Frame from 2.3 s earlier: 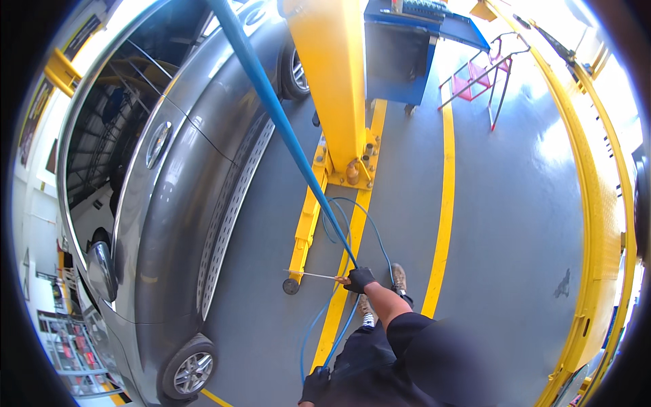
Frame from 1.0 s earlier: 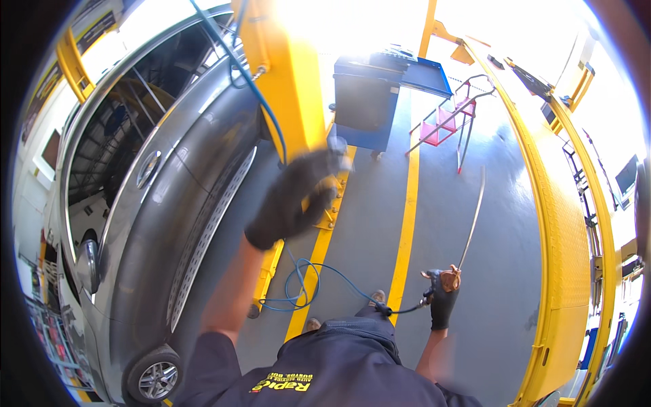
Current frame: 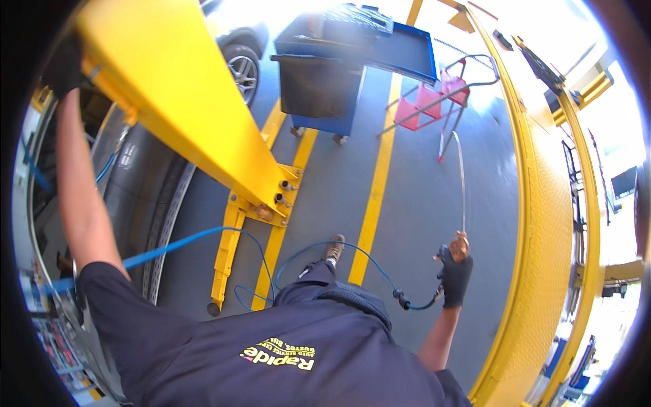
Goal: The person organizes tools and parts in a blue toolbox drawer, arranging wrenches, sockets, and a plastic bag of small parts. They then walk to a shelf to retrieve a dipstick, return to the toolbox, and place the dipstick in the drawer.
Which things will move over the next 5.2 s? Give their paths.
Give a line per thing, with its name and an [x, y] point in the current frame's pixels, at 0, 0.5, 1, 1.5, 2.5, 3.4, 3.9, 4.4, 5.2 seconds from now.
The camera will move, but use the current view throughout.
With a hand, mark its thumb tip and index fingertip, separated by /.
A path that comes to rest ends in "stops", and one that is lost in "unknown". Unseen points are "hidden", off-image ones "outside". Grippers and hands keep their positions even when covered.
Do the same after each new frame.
air blow gun with long nozzle: [460, 247] [456, 182] [460, 117] [452, 97] [452, 80] [448, 66] [438, 67] [463, 71] [465, 53]
blue air hose: [267, 259] [271, 218] [343, 120] [303, 155] [371, 99] [406, 102] [392, 96] [373, 96] [407, 75]
right hand: [444, 250]/[441, 255] [445, 185]/[442, 196] [456, 122]/[457, 130] [454, 102]/[455, 109] [454, 82]/[456, 88] [453, 71]/[455, 74] [444, 70]/[446, 73] [465, 75]/[469, 79] [472, 55]/[474, 56]

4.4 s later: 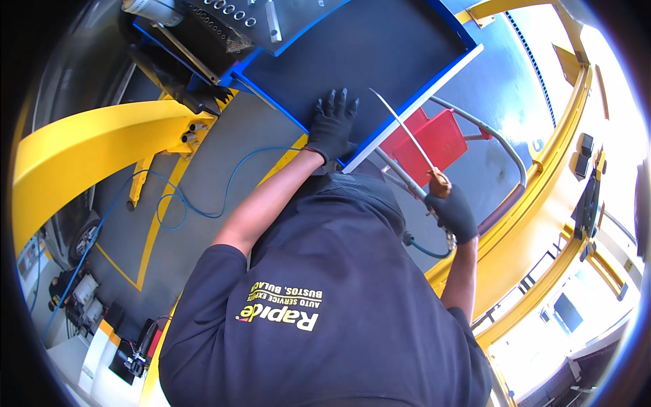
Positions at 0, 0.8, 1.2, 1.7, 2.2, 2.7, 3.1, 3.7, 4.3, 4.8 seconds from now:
air blow gun with long nozzle: [439, 183] [477, 172] [459, 175] [457, 173] [463, 144] [480, 121] [439, 132] [426, 148] [376, 136] [409, 152]
blue air hose: [181, 198] [207, 218] [212, 220] [211, 220] [219, 222] [213, 221] [207, 218] [206, 224] [205, 225] [203, 216]
black drawer liner mat: [361, 66] [361, 66] [377, 48] [388, 55] [404, 73] [422, 79] [421, 97] stops
left hand: [355, 141]/[356, 99] [348, 130]/[348, 96] [334, 85]/[327, 78] [331, 91]/[329, 83] [348, 129]/[338, 84] [345, 113]/[341, 83] [344, 107]/[332, 74] [337, 102]/[322, 68] [318, 110]/[284, 69] [316, 113]/[300, 67]
right hand: [429, 197]/[433, 202] [478, 191]/[483, 190] [467, 191]/[472, 191] [460, 189]/[462, 188] [470, 159]/[467, 163] [474, 137]/[475, 143] [438, 148]/[442, 150] [420, 166]/[425, 167] [381, 151]/[385, 150] [406, 167]/[408, 169]

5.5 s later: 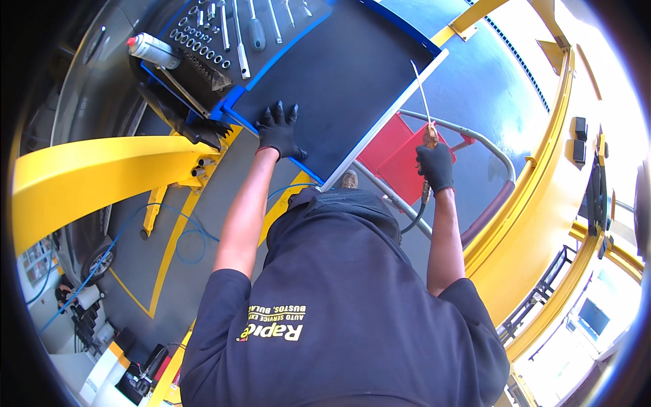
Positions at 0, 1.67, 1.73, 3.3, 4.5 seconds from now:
air blow gun with long nozzle: [430, 137] [341, 132] [300, 142] [174, 131] [155, 160]
blue toolbox drawer: [336, 94] [336, 94] [336, 94] [312, 70] [311, 69]
left hand: [303, 154]/[294, 105] [349, 184]/[345, 164] [311, 186]/[306, 172] [198, 132]/[188, 133] [173, 168]/[173, 165]
right hand: [421, 148]/[420, 154] [336, 152]/[338, 112] [318, 178]/[313, 122] [313, 105]/[309, 96] [313, 102]/[304, 89]

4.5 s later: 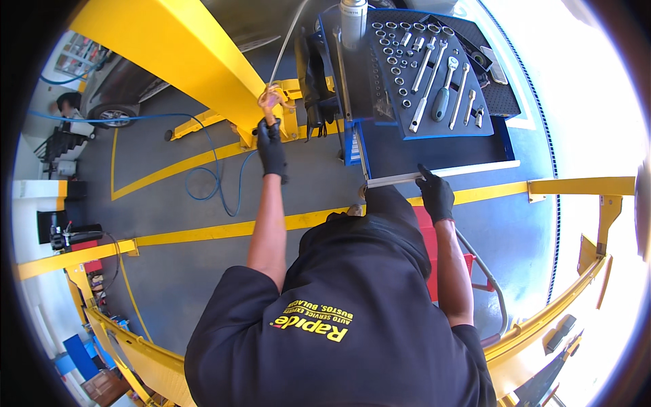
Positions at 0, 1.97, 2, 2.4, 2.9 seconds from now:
air blow gun with long nozzle: [269, 102] [303, 93] stops
blue toolbox drawer: [435, 155] [447, 185] [446, 185] [444, 180] [449, 174]
left hand: [272, 122]/[271, 118] [348, 168]/[336, 163] [351, 168]/[340, 164] [357, 171]/[345, 168] [357, 178]/[349, 169]
right hand: [418, 180]/[419, 165] [464, 193]/[463, 191] [464, 195]/[463, 193] [465, 200]/[464, 199] [462, 204]/[463, 205]

